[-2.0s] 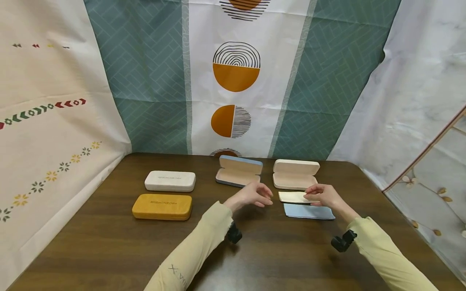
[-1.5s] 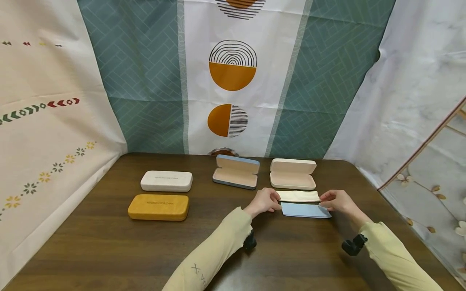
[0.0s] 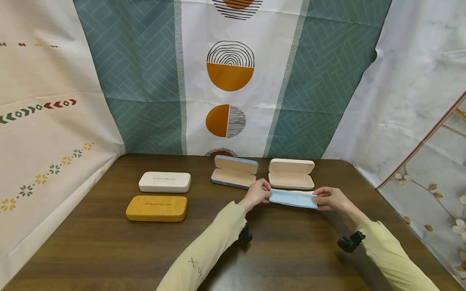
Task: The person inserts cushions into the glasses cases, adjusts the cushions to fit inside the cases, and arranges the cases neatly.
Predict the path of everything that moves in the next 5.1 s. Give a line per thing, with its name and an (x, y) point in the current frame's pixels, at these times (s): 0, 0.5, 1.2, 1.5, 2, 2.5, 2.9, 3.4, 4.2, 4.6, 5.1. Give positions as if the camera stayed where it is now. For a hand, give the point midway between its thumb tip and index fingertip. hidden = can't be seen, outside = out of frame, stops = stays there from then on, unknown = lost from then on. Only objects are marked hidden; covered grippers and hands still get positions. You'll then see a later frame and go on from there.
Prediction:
light blue cloth: (293, 199) (273, 191) (242, 180) (236, 178) stops
left hand: (269, 193) (251, 185) (223, 174) (218, 173) (217, 173) (215, 173) (214, 174) (213, 173) (214, 170) (215, 161) (216, 160)
right hand: (311, 198) (291, 191) (260, 180) (254, 179) (251, 178) (250, 178) (248, 180) (252, 178) (252, 170) (253, 163) (252, 162)

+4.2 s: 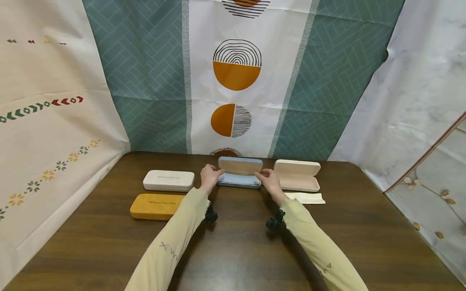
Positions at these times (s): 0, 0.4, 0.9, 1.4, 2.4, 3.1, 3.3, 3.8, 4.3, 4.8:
left hand: (218, 170) (219, 160) (220, 160) (220, 162) (220, 166) (220, 166) (220, 166) (220, 166) (220, 172) (219, 175)

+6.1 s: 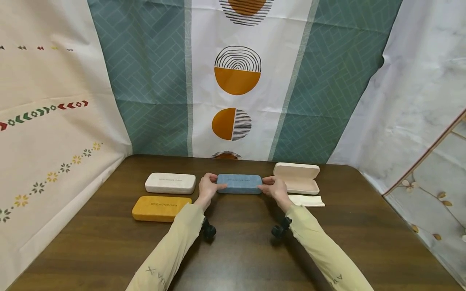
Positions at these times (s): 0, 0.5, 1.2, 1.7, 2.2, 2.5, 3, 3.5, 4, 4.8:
cream cloth: (304, 200) (304, 200) (304, 200) (302, 199) (301, 200) (301, 200) (302, 201) (299, 187) (297, 184) (296, 183)
left hand: (219, 181) (241, 177) (276, 197) (280, 198) (280, 202) (281, 201) (281, 195) (276, 184) stops
right hand: (260, 183) (287, 179) (317, 191) (320, 197) (319, 200) (318, 202) (316, 201) (316, 189) (317, 184) (314, 184)

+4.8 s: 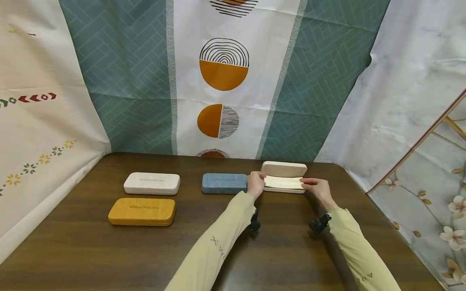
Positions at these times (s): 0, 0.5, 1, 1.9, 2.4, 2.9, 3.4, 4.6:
cream glasses case: (283, 174) (283, 174) (284, 177) (285, 179) (285, 182) (285, 182) (286, 184) (285, 188)
left hand: (263, 179) (262, 179) (262, 172) (268, 170) (265, 170) (265, 169) (267, 171) (267, 177)
right hand: (301, 183) (301, 183) (306, 173) (304, 170) (303, 172) (303, 171) (305, 172) (305, 181)

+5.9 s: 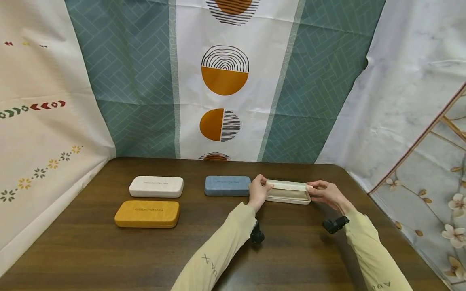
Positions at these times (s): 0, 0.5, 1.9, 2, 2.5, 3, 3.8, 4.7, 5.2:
cream glasses case: (288, 191) (288, 190) (291, 198) (291, 199) (285, 202) (274, 204) (256, 208) (233, 212) (230, 213)
left hand: (269, 184) (268, 186) (270, 200) (270, 202) (263, 205) (251, 206) (232, 208) (208, 210) (204, 211)
right hand: (306, 188) (306, 191) (308, 197) (308, 198) (302, 201) (292, 204) (275, 208) (253, 212) (250, 213)

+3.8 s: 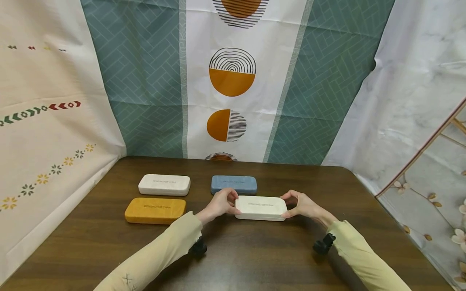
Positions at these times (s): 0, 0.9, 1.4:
cream glasses case: (261, 208) (238, 211) (235, 212)
left hand: (237, 207) (214, 209) (210, 209)
right hand: (280, 208) (258, 211) (255, 212)

